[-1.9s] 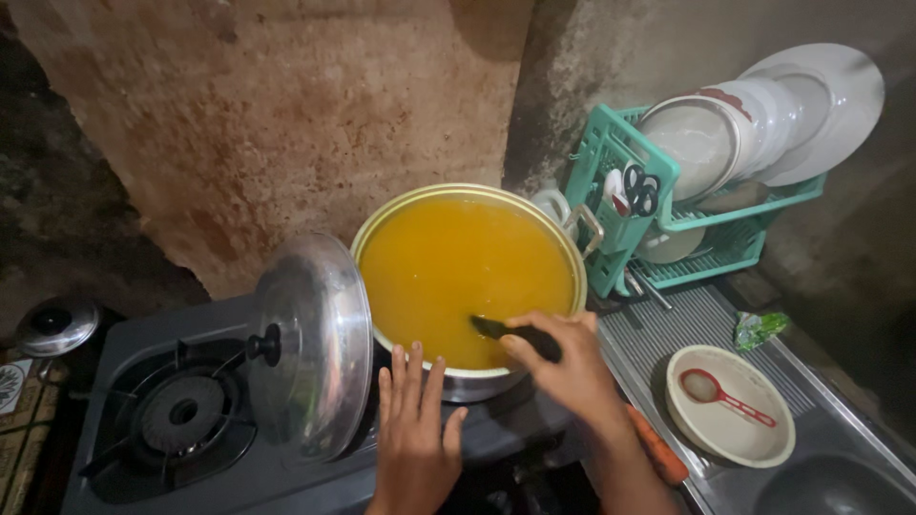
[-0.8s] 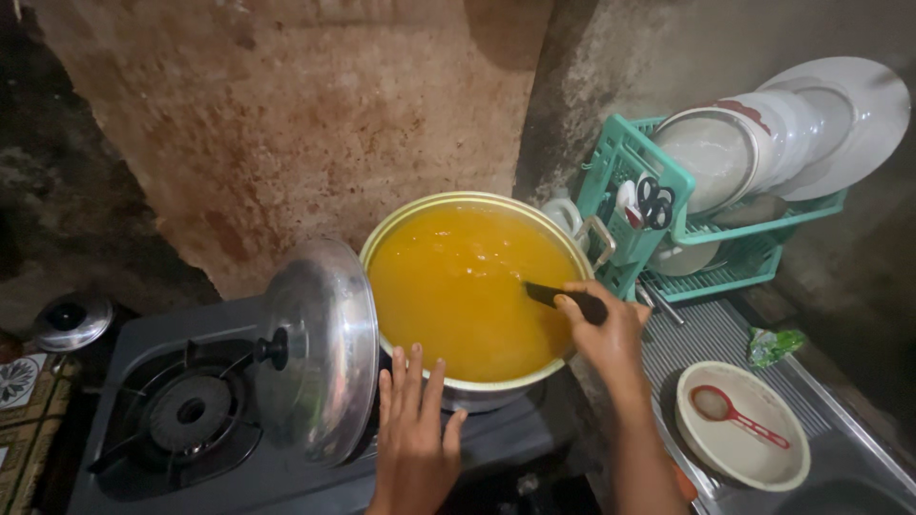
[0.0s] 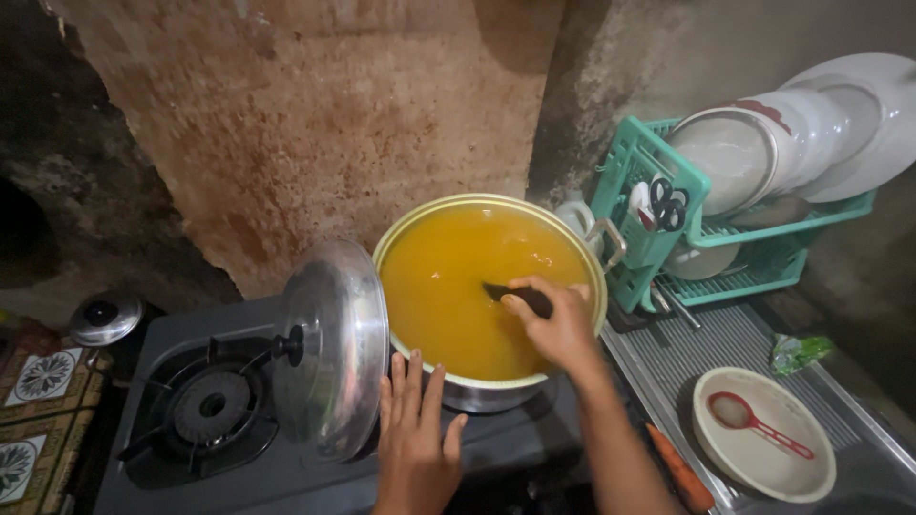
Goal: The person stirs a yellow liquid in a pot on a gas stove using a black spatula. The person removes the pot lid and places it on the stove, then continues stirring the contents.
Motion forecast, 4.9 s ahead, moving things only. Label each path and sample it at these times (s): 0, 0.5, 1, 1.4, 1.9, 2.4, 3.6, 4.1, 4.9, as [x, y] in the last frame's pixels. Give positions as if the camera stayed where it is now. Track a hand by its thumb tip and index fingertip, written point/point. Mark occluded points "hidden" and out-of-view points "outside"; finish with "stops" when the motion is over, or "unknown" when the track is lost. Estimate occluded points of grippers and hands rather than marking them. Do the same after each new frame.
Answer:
black spatula: [504, 293] [496, 332] [531, 334] [571, 306] [589, 319] [540, 356] [567, 300] [566, 331] [506, 338]
left hand: [459, 418]/[436, 367] [476, 419]/[454, 366] [492, 417]/[472, 366] [489, 414]/[468, 363] [490, 416]/[469, 366] [486, 419]/[465, 370] [465, 419]/[441, 370] [475, 420]/[452, 371] [469, 416]/[446, 367]
right hand: [506, 303]/[513, 287] [512, 342]/[512, 325] [554, 338]/[557, 322] [583, 313]/[592, 299] [597, 328]/[605, 311] [559, 366]/[563, 345] [579, 306]/[587, 294] [580, 344]/[588, 323] [527, 344]/[532, 330]

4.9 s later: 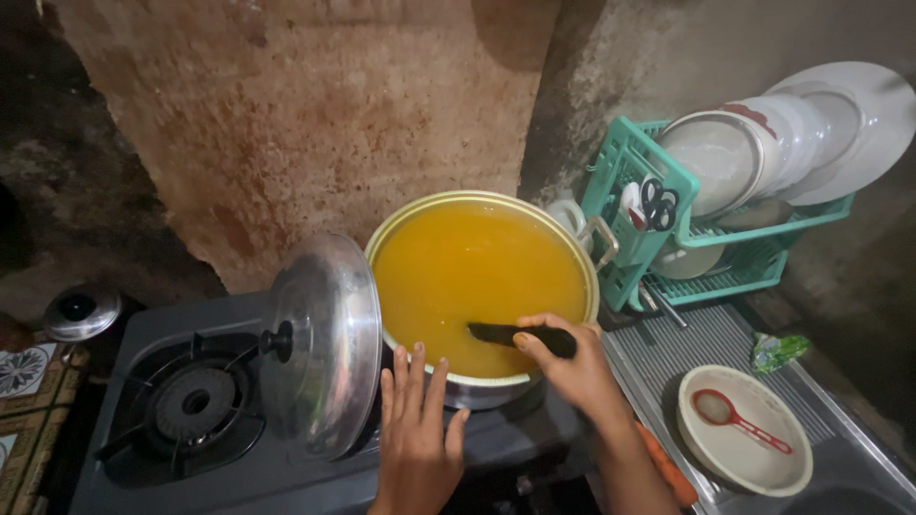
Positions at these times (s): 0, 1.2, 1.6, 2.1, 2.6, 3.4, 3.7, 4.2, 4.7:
black spatula: [498, 333] [510, 295] [484, 323] [512, 350] [555, 317] [616, 332] [624, 339] [619, 339] [614, 344]
left hand: [461, 411]/[439, 362] [461, 419]/[438, 368] [460, 421]/[437, 371] [473, 419]/[452, 369] [473, 421]/[450, 370] [449, 401]/[413, 348] [457, 400]/[422, 347] [459, 401]/[426, 346] [460, 409]/[427, 354]
right hand: [519, 339]/[525, 325] [513, 307]/[521, 291] [494, 337]/[496, 319] [536, 350]/[534, 337] [570, 324]/[575, 308] [684, 413]/[691, 390] [687, 418]/[697, 400] [689, 420]/[695, 401] [680, 424]/[686, 408]

